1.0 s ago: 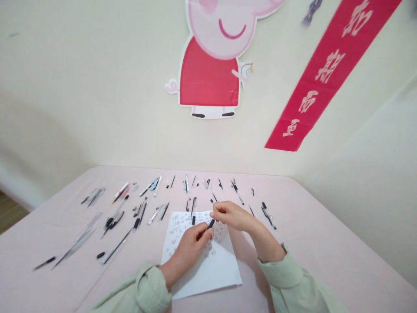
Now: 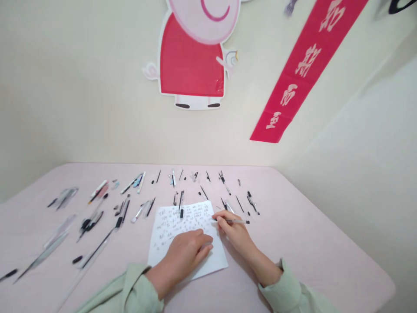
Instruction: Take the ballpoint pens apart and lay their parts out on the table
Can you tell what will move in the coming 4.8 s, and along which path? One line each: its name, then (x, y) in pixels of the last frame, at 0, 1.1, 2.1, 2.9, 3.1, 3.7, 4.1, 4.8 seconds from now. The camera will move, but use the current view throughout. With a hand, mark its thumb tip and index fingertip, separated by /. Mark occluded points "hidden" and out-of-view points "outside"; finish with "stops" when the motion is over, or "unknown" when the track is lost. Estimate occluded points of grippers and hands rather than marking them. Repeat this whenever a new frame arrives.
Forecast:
clear pen with black grip: (231, 221) (232, 221) (231, 221) (220, 232) (200, 235) stops
clear pen cap with black clip: (239, 183) (239, 183) (239, 183) (239, 183) (239, 183) (239, 183) (239, 182) (213, 209)
left hand: (209, 244)/(208, 248) (207, 247)/(210, 243) (207, 246)/(211, 243) (206, 231)/(209, 241) (205, 227)/(205, 236) (204, 228)/(197, 238) stops
right hand: (219, 218)/(216, 221) (221, 222)/(222, 225) (221, 223)/(222, 227) (217, 226)/(210, 217) (212, 234)/(198, 222) (241, 181)/(239, 177) (242, 184)/(239, 181) (214, 200)/(215, 201)

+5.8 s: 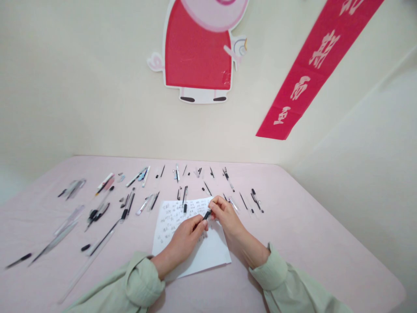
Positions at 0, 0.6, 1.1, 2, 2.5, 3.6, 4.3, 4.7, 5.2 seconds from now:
clear pen with black grip: (201, 229) (191, 216) (222, 177) (270, 179) (267, 175) stops
clear pen cap with black clip: (210, 210) (189, 189) (222, 160) (267, 170) stops
clear pen barrel with black grip: (257, 203) (257, 203) (257, 203) (257, 203) (257, 203) (258, 200) (200, 228) stops
thin black ink refill: hidden hidden hidden hidden hidden hidden (258, 201) (253, 199) (221, 180)
left hand: (206, 221)/(206, 232) (194, 206)/(193, 216) (191, 204)/(197, 212) (200, 208)/(204, 220) (201, 208)/(204, 219) (205, 212)/(206, 221) (206, 212)/(204, 223) stops
right hand: (209, 204)/(212, 209) (195, 228)/(200, 231) (224, 194)/(225, 200) (275, 184)/(274, 184) (275, 184)/(275, 182) (262, 196)/(260, 199) (260, 201)/(257, 200) (259, 200)/(258, 203) (219, 183)/(217, 181)

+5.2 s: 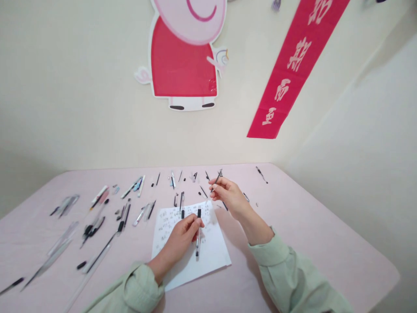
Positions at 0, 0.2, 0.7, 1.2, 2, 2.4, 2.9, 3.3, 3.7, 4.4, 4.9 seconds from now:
thin black ink refill: (214, 183) (210, 187) (211, 188) (201, 203) (199, 223) (199, 224) (198, 226) (200, 229) (200, 231) hidden hidden
small silver pen tip cone: (257, 204) (257, 204) (257, 204) (257, 204) (257, 204) (258, 204) (207, 196) (207, 204) (207, 209) (209, 213) (210, 215)
left hand: (201, 219)/(203, 229) (203, 219)/(204, 230) (203, 220)/(206, 229) (200, 218)/(204, 226) (202, 218)/(204, 227) (203, 219)/(205, 227) (203, 219)/(205, 228) (204, 221)/(206, 231) (205, 223)/(207, 233) (206, 226)/(204, 237) (207, 228)/(204, 238)
right hand: (213, 187)/(211, 184) (207, 189)/(206, 189) (208, 189)/(208, 189) (198, 205)/(200, 210) (261, 194)/(260, 194) (260, 205)/(258, 204) (212, 198)/(209, 197) (209, 205)/(205, 205) (208, 209)/(205, 209) (210, 212)/(209, 215) (207, 211)/(216, 219)

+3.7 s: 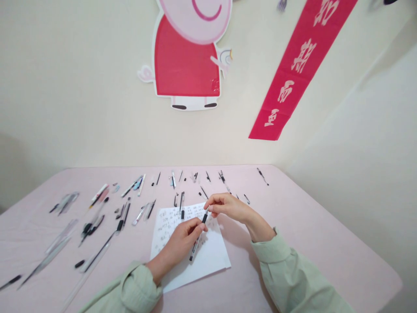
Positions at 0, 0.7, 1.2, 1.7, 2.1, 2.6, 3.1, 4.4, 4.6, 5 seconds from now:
clear pen barrel with black grip: (198, 237) (198, 239) (198, 240) (198, 239) (198, 239) (198, 238) (222, 219) (232, 221) stops
small silver pen tip cone: (208, 210) (210, 213) (211, 216) (210, 215) (209, 214) (207, 211) (212, 212) (216, 227) stops
left hand: (205, 223)/(207, 233) (206, 227)/(204, 238) (207, 229)/(204, 239) (207, 228)/(204, 239) (207, 228)/(203, 239) (205, 225)/(202, 239) (203, 221)/(205, 238) (211, 255)/(213, 240) stops
right hand: (208, 209)/(206, 210) (210, 212)/(209, 215) (207, 211)/(216, 220) (206, 212)/(215, 219) (205, 210)/(217, 219) (207, 205)/(212, 210) (214, 217)/(213, 218) (220, 224)/(222, 227) stops

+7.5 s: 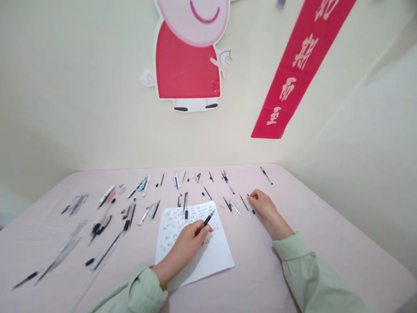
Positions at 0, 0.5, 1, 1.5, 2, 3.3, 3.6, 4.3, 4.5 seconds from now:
clear pen barrel with black grip: (201, 228) (206, 224) (207, 227) (207, 228) (210, 224) (271, 181) (273, 178) (270, 175) (267, 176)
clear pen cap with black clip: (250, 197) (257, 191) (224, 211) (219, 217) (221, 214) (265, 175) (267, 173) (264, 170) (261, 170)
right hand: (252, 198)/(253, 200) (253, 194)/(252, 193) (226, 212)/(221, 211) (219, 218)/(215, 219) (220, 212)/(216, 212) (275, 184)/(275, 184) (276, 181)/(280, 179) (274, 179)/(277, 177) (269, 184)/(269, 184)

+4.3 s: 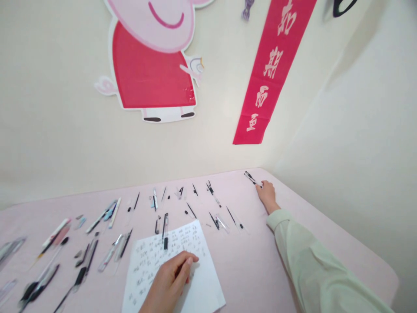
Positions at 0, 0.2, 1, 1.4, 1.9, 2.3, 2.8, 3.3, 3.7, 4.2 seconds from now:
frosted translucent pen barrel: hidden hidden (218, 245) (184, 284) (186, 286) (186, 285) (186, 285) (185, 287) (184, 277) (160, 236)
left hand: (192, 257)/(197, 264) (192, 258)/(197, 264) (190, 257)/(195, 269) (184, 249)/(189, 264) (186, 251)/(190, 265) (187, 251)/(191, 265) (188, 252)/(192, 266) (188, 252)/(192, 266) (182, 247)/(187, 253) (157, 235)/(161, 239)
right hand: (258, 185)/(261, 183) (254, 191)/(254, 191) (213, 242)/(214, 243) (220, 230)/(219, 233) (237, 223)/(233, 221) (243, 220)/(241, 219) (243, 227)/(241, 227) (239, 223)/(235, 222) (238, 232)/(239, 234) (229, 227)/(229, 228)

